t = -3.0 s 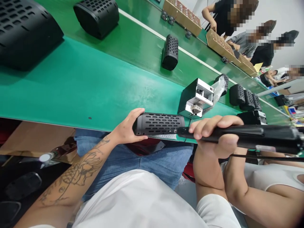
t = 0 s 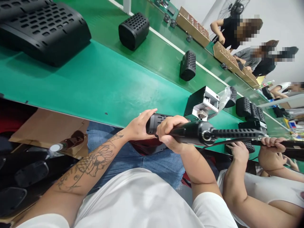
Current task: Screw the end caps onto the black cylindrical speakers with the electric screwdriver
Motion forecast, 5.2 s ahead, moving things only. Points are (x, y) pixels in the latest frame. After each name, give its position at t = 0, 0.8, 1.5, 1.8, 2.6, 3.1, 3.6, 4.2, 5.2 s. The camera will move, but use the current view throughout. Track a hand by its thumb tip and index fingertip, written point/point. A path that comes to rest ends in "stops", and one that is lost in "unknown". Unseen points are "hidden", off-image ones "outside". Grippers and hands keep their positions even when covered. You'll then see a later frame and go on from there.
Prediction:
black electric screwdriver: (188, 132) (237, 111) hidden hidden (255, 153) (236, 143) (235, 143) (232, 115) (243, 147)
black cylindrical speaker: (162, 125) (172, 52) (181, 58) stops
black cylindrical speaker: (188, 65) (188, 65) (199, 61) (202, 60) (176, 129) (174, 128) (172, 127) stops
left hand: (157, 136)/(156, 109) (169, 62)/(153, 53) (198, 77)/(189, 63) (185, 71)/(177, 57) (149, 135)/(159, 117) (150, 136)/(159, 116) stops
right hand: (155, 146)/(163, 133) (231, 101)/(228, 107) unknown

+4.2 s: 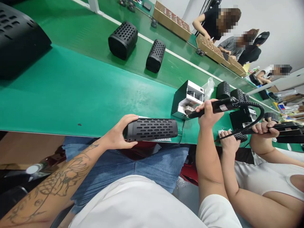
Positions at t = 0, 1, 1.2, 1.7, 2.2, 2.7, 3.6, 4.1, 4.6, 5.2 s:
black electric screwdriver: (215, 108) (216, 146) (202, 142) (191, 141) (212, 127) (218, 105) (167, 138) (163, 142) (220, 101) (234, 128)
black cylindrical speaker: (151, 129) (151, 130) (151, 130) (150, 131) (151, 130) (153, 129) (144, 131) (143, 132) (152, 134) (151, 125)
left hand: (136, 140)/(140, 117) (137, 140)/(139, 118) (137, 140)/(139, 118) (137, 141)/(140, 118) (137, 140)/(139, 118) (138, 140)/(139, 118) (141, 144)/(142, 120) (142, 145)/(137, 123) (153, 158)/(171, 157) (159, 136)/(164, 116)
right hand: (210, 100)/(210, 104) (203, 147)/(198, 141) (182, 143)/(183, 138) (164, 143)/(172, 141) (197, 122)/(196, 121) (211, 97)/(210, 101) (129, 153)/(143, 140) (133, 165)/(148, 141) (215, 90)/(212, 97) (226, 121)/(220, 121)

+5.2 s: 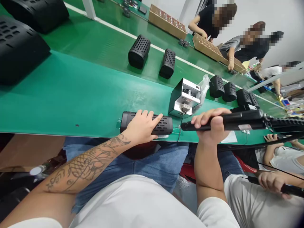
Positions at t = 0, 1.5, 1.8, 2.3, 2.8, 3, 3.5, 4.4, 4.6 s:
black electric screwdriver: (223, 122) (199, 131) (198, 131) (208, 99) (208, 124) (186, 127) (175, 129) (209, 101) (215, 106)
left hand: (155, 135)/(160, 115) (157, 135)/(161, 115) (156, 135)/(161, 115) (150, 132)/(154, 113) (135, 138)/(130, 111) (135, 138)/(131, 111) (136, 139)/(134, 114) stops
right hand: (214, 115)/(211, 116) (179, 137)/(185, 132) (179, 139)/(185, 132) (206, 89)/(203, 95) (207, 127)/(195, 118) (176, 136)/(172, 126) (153, 138)/(162, 132) (206, 91)/(203, 97) (211, 96)/(206, 102)

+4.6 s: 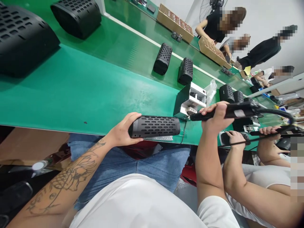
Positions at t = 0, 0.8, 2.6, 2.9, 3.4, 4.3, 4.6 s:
black electric screwdriver: (227, 112) (163, 135) (220, 134) (228, 112) (218, 107) (224, 143) (220, 135)
black cylindrical speaker: (154, 127) (147, 127) (143, 48) stops
black cylindrical speaker: (162, 59) (162, 59) (169, 57) (152, 75) (160, 128) stops
left hand: (142, 137)/(142, 114) (144, 140)/(144, 115) (172, 69)/(158, 58) (139, 94)/(129, 75) (141, 138)/(144, 118) stops
right hand: (225, 103)/(217, 107) (135, 147)/(144, 137) (218, 133)/(214, 131) (222, 103)/(220, 107) (215, 98)/(212, 102) (209, 138)/(207, 137) (205, 134)/(205, 133)

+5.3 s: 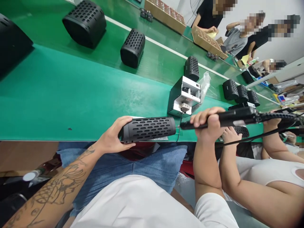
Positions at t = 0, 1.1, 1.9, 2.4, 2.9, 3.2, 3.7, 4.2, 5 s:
black electric screwdriver: (221, 119) (223, 112) (184, 139) (193, 132) (213, 101) (226, 118) (156, 143) (151, 140) (211, 99)
black cylindrical speaker: (148, 129) (148, 128) (148, 129) (147, 129) (149, 129) (149, 129) (142, 130) (142, 131) (142, 136)
left hand: (134, 141)/(132, 118) (135, 142)/(133, 118) (136, 142)/(134, 119) (135, 141)/(133, 118) (135, 141)/(133, 118) (136, 141)/(134, 118) (138, 143)/(135, 119) (138, 143)/(136, 119) (147, 153)/(165, 147)
right hand: (210, 112)/(208, 115) (220, 104)/(214, 107) (162, 147)/(168, 139) (181, 134)/(180, 129) (208, 90)/(205, 96) (223, 112)/(210, 112) (131, 154)/(134, 141) (117, 158)/(133, 145) (208, 90)/(206, 96)

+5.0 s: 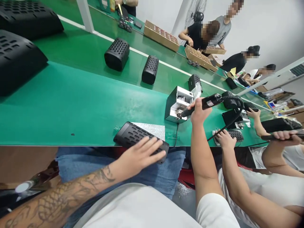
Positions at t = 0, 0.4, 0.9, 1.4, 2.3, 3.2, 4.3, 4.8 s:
black electric screwdriver: (202, 104) (213, 114) (196, 131) (191, 130) (192, 130) (193, 119) (205, 107) (193, 135)
black cylindrical speaker: (142, 141) (143, 128) (145, 128) (144, 128) (144, 128) (144, 125) (146, 132) (147, 132)
left hand: (146, 158)/(163, 150) (152, 140)/(157, 120) (153, 140)/(158, 119) (153, 139)/(157, 119) (153, 139)/(158, 120) (156, 139)/(159, 116) (132, 142)/(128, 116) (134, 143)/(130, 117)
right hand: (198, 97)/(198, 103) (207, 107)/(203, 111) (183, 129)/(184, 128) (175, 132)/(179, 131) (174, 139)/(178, 133) (183, 127)/(180, 121) (196, 101)/(197, 104) (189, 145)/(179, 135)

